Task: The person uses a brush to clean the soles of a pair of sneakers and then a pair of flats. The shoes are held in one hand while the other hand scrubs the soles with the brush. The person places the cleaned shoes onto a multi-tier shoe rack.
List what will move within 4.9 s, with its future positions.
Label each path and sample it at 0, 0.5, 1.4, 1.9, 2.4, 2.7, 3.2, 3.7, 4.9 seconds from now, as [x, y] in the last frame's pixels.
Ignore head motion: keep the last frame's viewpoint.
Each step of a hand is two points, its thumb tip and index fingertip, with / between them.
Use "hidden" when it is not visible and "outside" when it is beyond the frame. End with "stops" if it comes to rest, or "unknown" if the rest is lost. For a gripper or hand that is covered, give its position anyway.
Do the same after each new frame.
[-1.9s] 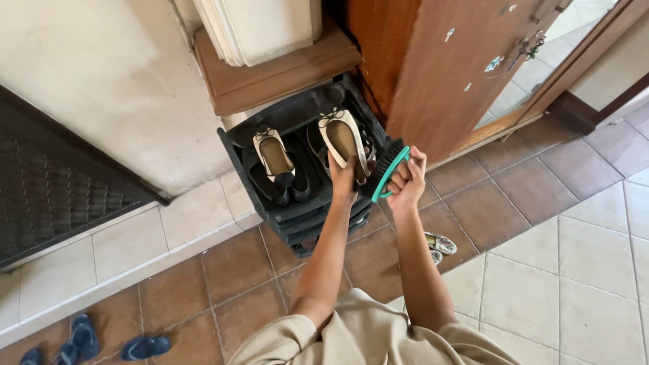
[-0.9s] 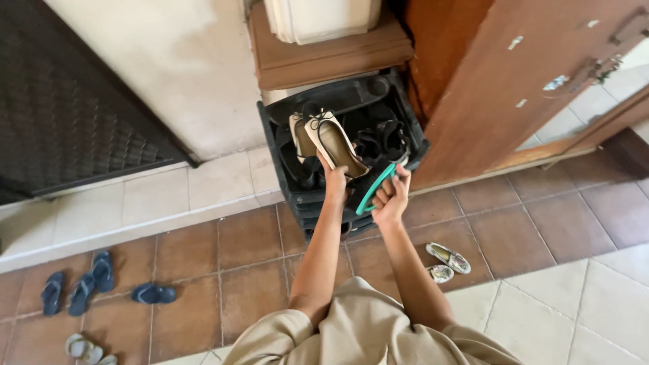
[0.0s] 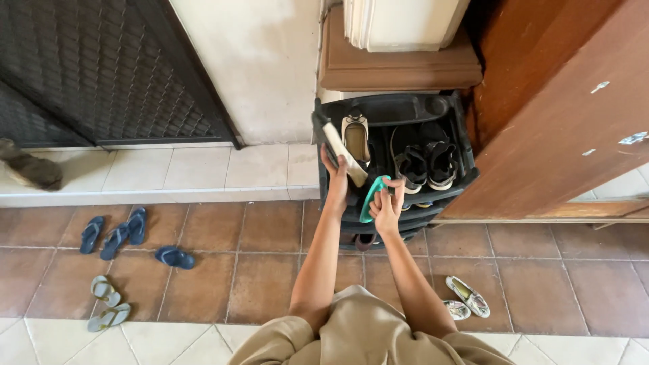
cream ballet flat with black toe and bow: [340, 150] [334, 145] [351, 156] [354, 149] [397, 154] [412, 160] [425, 171] [365, 154] [357, 153]
teal scrub brush with black bristles: [371, 199] [355, 185] [374, 176] [389, 195] [456, 195] [452, 212] [452, 201] [413, 189] [371, 173]
left hand: [343, 155]/[323, 143] [344, 162]/[321, 141] [354, 179]/[338, 153] [382, 161]/[348, 152] [417, 164]/[393, 150] [426, 170]/[403, 158] [417, 191]/[416, 167] [384, 169]/[349, 149] [349, 178]/[349, 160]
right hand: [385, 186]/[387, 183] [364, 171]/[360, 164] [390, 159]/[390, 147] [404, 184]/[405, 171] [484, 189]/[491, 183] [476, 205]/[484, 200] [473, 187]/[477, 178] [436, 179]/[442, 172] [386, 159]/[387, 147]

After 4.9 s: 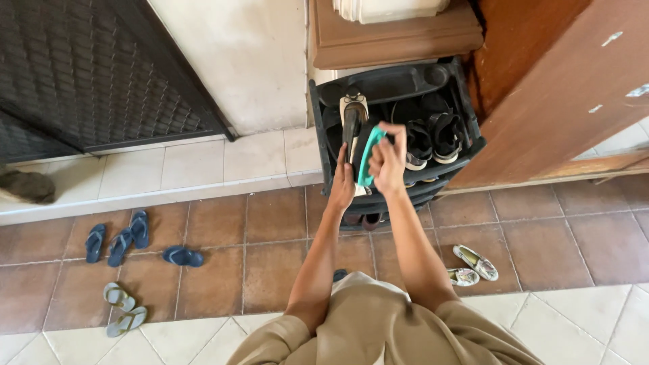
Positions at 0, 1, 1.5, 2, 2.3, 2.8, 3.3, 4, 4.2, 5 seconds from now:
cream ballet flat with black toe and bow: [352, 134] [385, 124] [415, 129] [454, 150] [466, 152] [465, 143] [438, 130] [390, 123] [380, 119] [348, 127]
teal scrub brush with black bristles: [369, 155] [406, 173] [448, 191] [462, 204] [487, 189] [469, 190] [455, 187] [428, 172] [409, 168] [358, 176]
left hand: [345, 162]/[345, 142] [397, 139]/[371, 115] [433, 152]/[402, 131] [459, 168]/[449, 143] [473, 171]/[464, 150] [469, 156]/[463, 141] [446, 139]/[424, 116] [386, 122]/[374, 112] [374, 127]/[364, 109] [339, 153]/[337, 134]
right hand: [383, 139]/[383, 125] [417, 165]/[414, 152] [477, 178]/[478, 174] [488, 194]/[494, 185] [516, 176]/[522, 166] [493, 176]/[496, 165] [477, 170]/[482, 163] [446, 165]/[450, 158] [424, 158]/[422, 150] [370, 160]/[365, 153]

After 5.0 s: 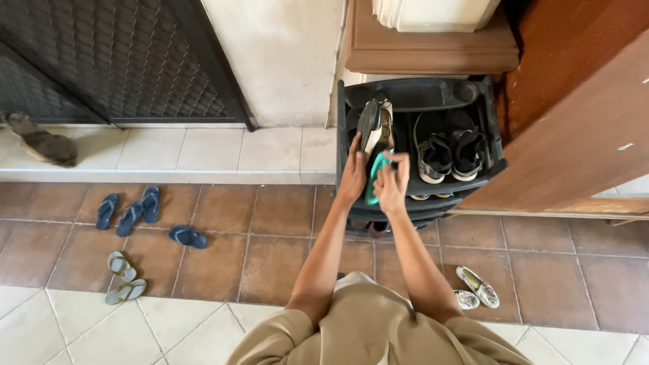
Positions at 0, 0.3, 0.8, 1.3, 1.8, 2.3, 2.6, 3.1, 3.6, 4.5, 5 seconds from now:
cream ballet flat with black toe and bow: [372, 129] [371, 132] [373, 136] [391, 130] [398, 111] [428, 132] [454, 148] [463, 160] [435, 148] [390, 140] [367, 130]
teal scrub brush with black bristles: [376, 177] [382, 164] [388, 161] [401, 166] [433, 175] [464, 192] [487, 196] [491, 200] [472, 197] [412, 202] [385, 173]
left hand: [360, 153]/[360, 134] [362, 152]/[361, 131] [365, 158]/[365, 136] [372, 149]/[380, 131] [430, 135]/[388, 111] [450, 157]/[426, 132] [464, 177]/[453, 147] [475, 183]/[459, 158] [457, 155]/[424, 144] [402, 140]/[378, 137] [365, 154]/[359, 138]
right hand: [390, 163]/[387, 156] [398, 147]/[400, 139] [407, 142]/[407, 133] [417, 153]/[419, 142] [453, 172]/[456, 163] [494, 182]/[500, 177] [518, 189]/[525, 186] [521, 192]/[528, 190] [499, 188]/[501, 185] [422, 192]/[420, 189] [396, 160]/[388, 158]

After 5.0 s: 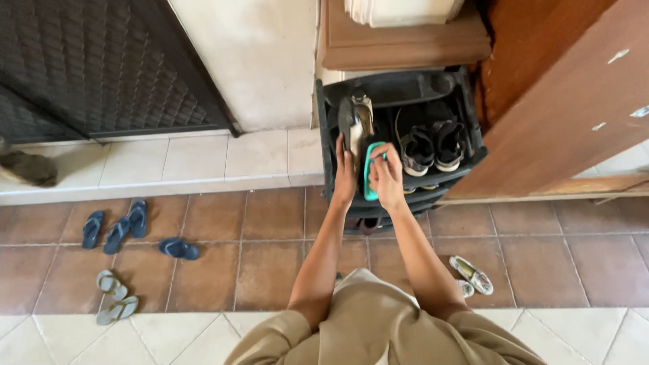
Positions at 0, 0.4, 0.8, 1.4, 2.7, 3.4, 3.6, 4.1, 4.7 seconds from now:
cream ballet flat with black toe and bow: [350, 129] [347, 142] [350, 147] [313, 124] [412, 141] [393, 143] [383, 134] [396, 140] [443, 153]
teal scrub brush with black bristles: [370, 170] [369, 149] [380, 149] [365, 175] [434, 199] [436, 179] [408, 196] [428, 198] [485, 206]
left hand: [349, 152]/[342, 136] [341, 165]/[338, 142] [340, 170]/[343, 151] [354, 135]/[307, 129] [423, 163]/[404, 138] [413, 159]/[383, 137] [404, 150]/[368, 133] [413, 164]/[382, 135] [460, 183]/[434, 151]
right hand: [379, 156]/[371, 155] [388, 131]/[387, 134] [399, 131]/[399, 136] [374, 170]/[366, 172] [455, 189]/[456, 192] [458, 170]/[458, 172] [427, 187]/[425, 188] [449, 191]/[445, 192] [511, 206]/[510, 208]

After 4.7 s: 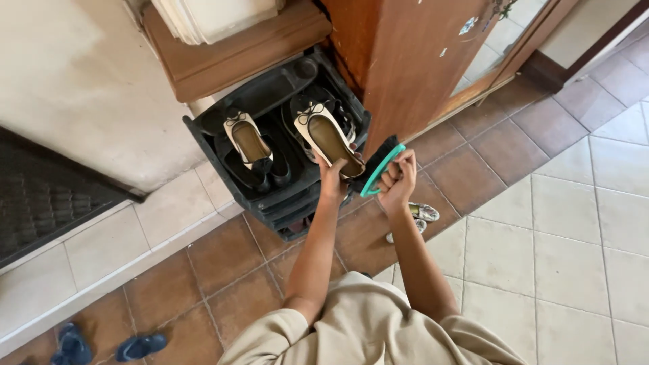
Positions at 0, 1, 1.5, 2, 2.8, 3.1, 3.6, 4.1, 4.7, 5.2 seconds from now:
cream ballet flat with black toe and bow: [326, 136] [379, 137] [370, 141] [329, 136] [326, 129] [345, 120] [350, 121] [340, 119] [357, 165] [340, 148]
teal scrub brush with black bristles: [380, 167] [405, 186] [411, 175] [367, 161] [356, 153] [364, 159] [378, 123] [371, 121] [389, 178] [385, 206]
left hand: [353, 156]/[319, 138] [396, 148]/[364, 132] [359, 145]/[350, 135] [322, 146]/[316, 130] [337, 149]/[308, 133] [351, 139]/[328, 122] [355, 136]/[335, 120] [347, 140]/[323, 122] [359, 188]/[334, 166] [374, 166]/[336, 147]
right hand: [399, 156]/[399, 159] [424, 175]/[424, 177] [434, 171]/[434, 172] [380, 154]/[376, 155] [365, 139]/[365, 132] [376, 146]/[375, 140] [395, 111]/[396, 105] [391, 107]/[395, 100] [405, 164]/[411, 157] [403, 198]/[412, 189]

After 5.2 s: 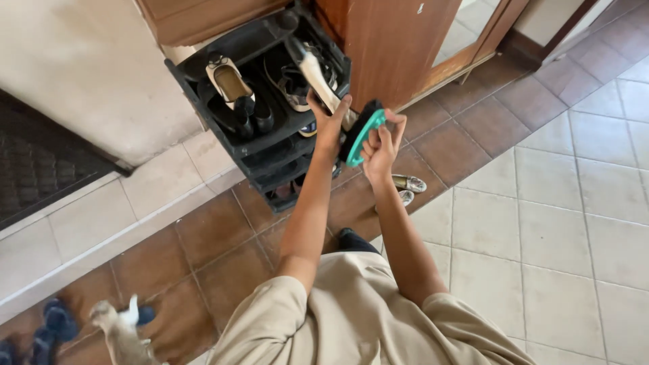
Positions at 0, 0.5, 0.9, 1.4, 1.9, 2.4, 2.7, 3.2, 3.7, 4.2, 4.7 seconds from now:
cream ballet flat with black toe and bow: [317, 81] [344, 115] [384, 124] [394, 136] [374, 120] [348, 79] [325, 75] [301, 97] [276, 102] [248, 115] [224, 97]
teal scrub brush with black bristles: [363, 134] [384, 163] [409, 176] [428, 171] [414, 162] [362, 140] [367, 112] [309, 149] [300, 163] [283, 162] [228, 148]
left hand: [350, 94]/[314, 84] [366, 123]/[349, 118] [398, 146]/[370, 126] [409, 155]/[383, 135] [386, 146]/[366, 122] [363, 106]/[340, 76] [337, 98]/[314, 72] [308, 123]/[293, 94] [289, 123]/[269, 100] [246, 121]/[246, 104] [223, 122]/[221, 98]
right hand: [380, 124]/[388, 113] [405, 151]/[411, 148] [430, 161]/[435, 157] [455, 166]/[461, 164] [438, 157]/[439, 158] [381, 132]/[384, 132] [391, 111]/[393, 113] [329, 145]/[331, 146] [320, 159]/[321, 161] [303, 160]/[305, 160] [244, 140]/[243, 139]

